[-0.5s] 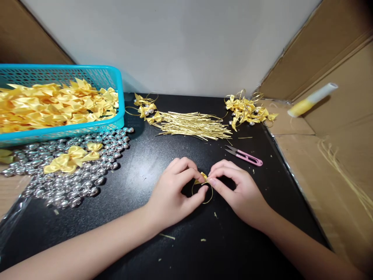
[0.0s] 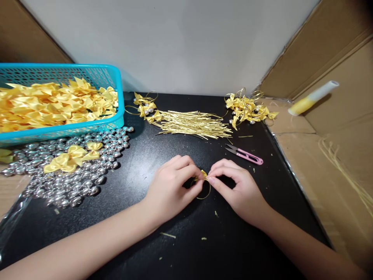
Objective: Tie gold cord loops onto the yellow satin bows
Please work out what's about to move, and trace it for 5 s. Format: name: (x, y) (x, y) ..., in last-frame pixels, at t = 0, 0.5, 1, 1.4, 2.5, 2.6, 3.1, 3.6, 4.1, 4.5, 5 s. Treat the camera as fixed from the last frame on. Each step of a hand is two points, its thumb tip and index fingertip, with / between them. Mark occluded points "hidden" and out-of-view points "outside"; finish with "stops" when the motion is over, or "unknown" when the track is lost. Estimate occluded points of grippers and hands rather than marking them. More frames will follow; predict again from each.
left hand: (201, 178)/(201, 182) (203, 177)/(204, 179) (202, 174)/(202, 178) (202, 175)/(203, 179) (204, 179)/(203, 180) (205, 179)/(203, 180) (208, 183)/(207, 183) (206, 180)/(204, 178) stops
right hand: (209, 177)/(208, 184) (211, 176)/(207, 180) (212, 176)/(207, 181) (212, 175)/(208, 180) (212, 174)/(208, 180) (212, 174)/(208, 180) (211, 175)/(209, 180) (211, 175)/(208, 179) (214, 173)/(213, 178) (212, 174)/(212, 180) (211, 175)/(210, 182)

